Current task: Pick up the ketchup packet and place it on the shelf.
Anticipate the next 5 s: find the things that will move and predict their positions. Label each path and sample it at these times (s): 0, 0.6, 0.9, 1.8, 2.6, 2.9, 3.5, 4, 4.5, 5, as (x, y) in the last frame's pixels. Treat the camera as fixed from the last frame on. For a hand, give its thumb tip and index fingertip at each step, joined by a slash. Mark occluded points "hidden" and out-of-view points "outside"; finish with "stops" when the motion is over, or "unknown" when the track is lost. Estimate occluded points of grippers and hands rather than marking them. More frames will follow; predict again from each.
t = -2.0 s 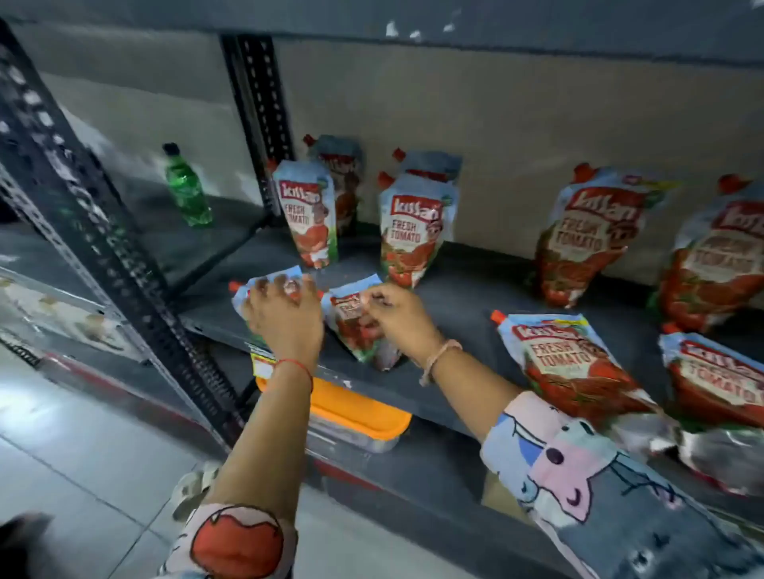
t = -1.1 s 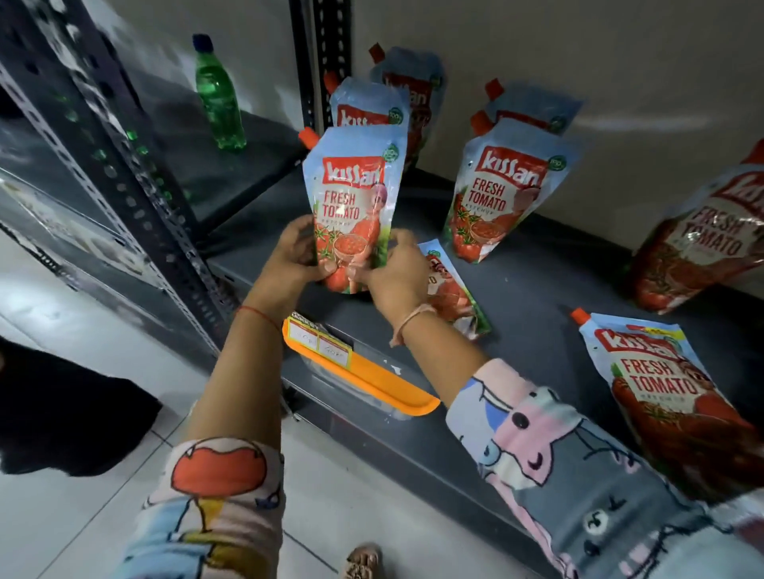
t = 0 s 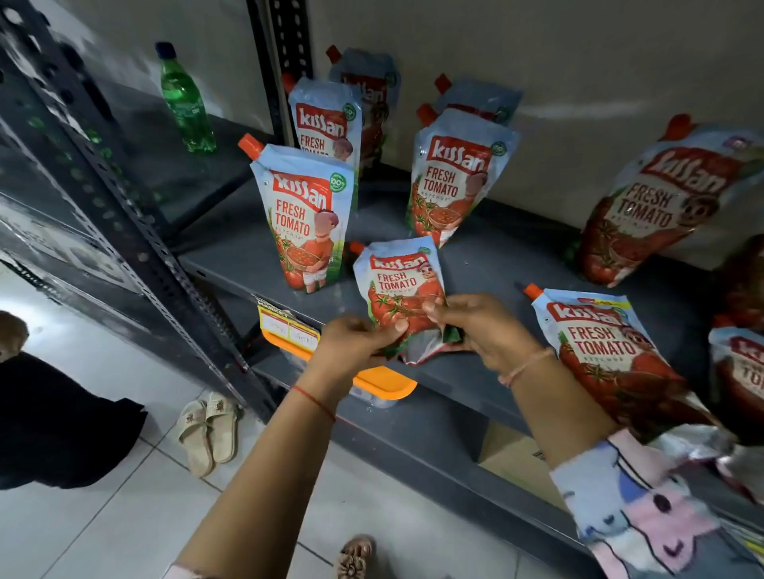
small Kissan ketchup pouch: (403, 296) (392, 242) stops
large Kissan ketchup pouch: (615, 364) (615, 364) (615, 364) (607, 369) (653, 305) (660, 313) (650, 323) (715, 351) stops
large Kissan ketchup pouch: (740, 382) (740, 382) (740, 382) (740, 382) (740, 382) (740, 382) (740, 382) (740, 382) (761, 433) outside
left hand: (405, 324)/(389, 334) (364, 303)/(358, 267) (362, 300)/(358, 263) (566, 345)/(549, 351) (671, 409)/(633, 323) (632, 410)/(623, 319) (600, 406)/(588, 326) (760, 489)/(731, 483) outside outside/(755, 391)
right hand: (421, 309)/(424, 321) (380, 301)/(409, 288) (379, 300)/(409, 288) (648, 339)/(675, 334) (657, 363)/(733, 304) (645, 391)/(750, 339) (621, 421)/(687, 373) outside outside outside

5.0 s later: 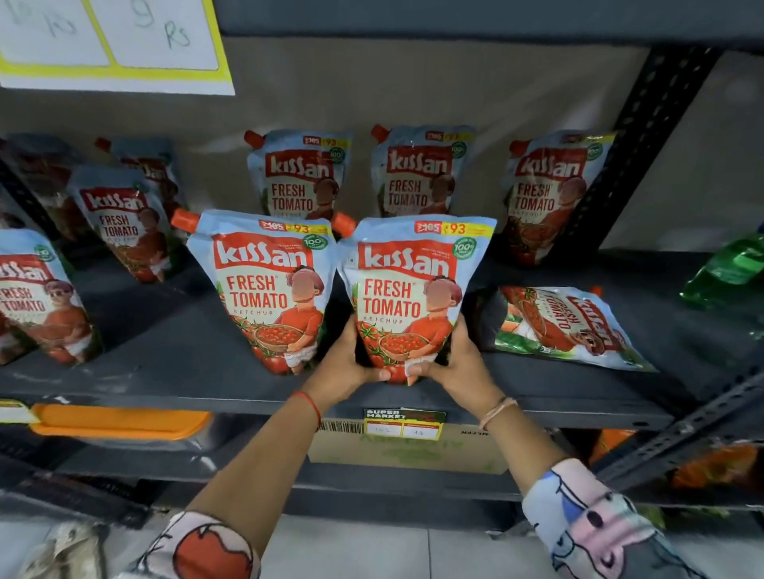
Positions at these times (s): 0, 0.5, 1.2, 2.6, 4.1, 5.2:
large Kissan ketchup pouch: (567, 326) (567, 326) (559, 339) (524, 302) (634, 313) (634, 313)
left hand: (397, 378)/(373, 307) (432, 429)/(410, 387) (490, 320)/(506, 340) (514, 377)/(485, 314) (463, 412)/(413, 367) (333, 387)/(299, 340)
right hand: (406, 368)/(426, 310) (493, 395)/(543, 368) (566, 352)/(572, 359) (629, 232)/(594, 231) (513, 399)/(552, 369) (389, 416)/(416, 384)

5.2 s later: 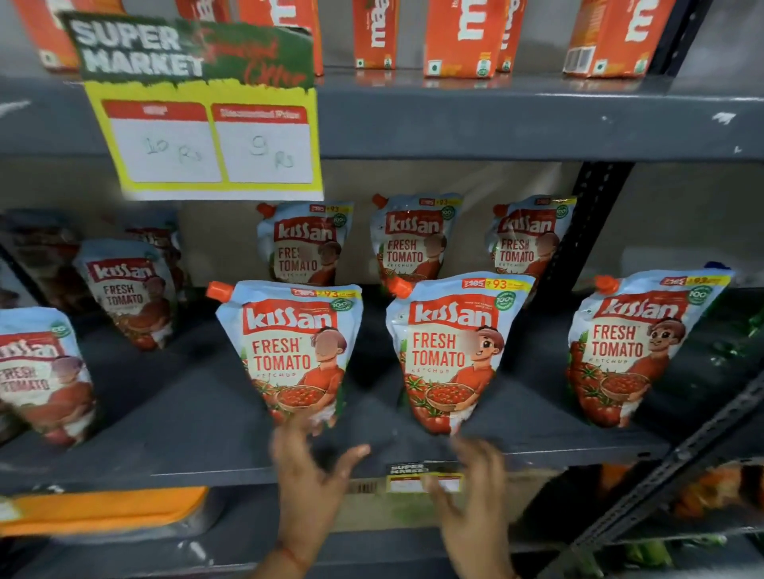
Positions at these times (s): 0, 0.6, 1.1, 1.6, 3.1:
small Kissan ketchup pouch: (38, 376) (38, 376) (38, 376) (37, 374) (83, 367)
left hand: (371, 445)/(324, 400) (282, 431)/(269, 383) (234, 442)/(206, 402) (41, 429)/(24, 391) outside
right hand: (425, 470)/(443, 434) (292, 431)/(323, 377) (299, 444)/(347, 387) (61, 450)/(114, 375) outside

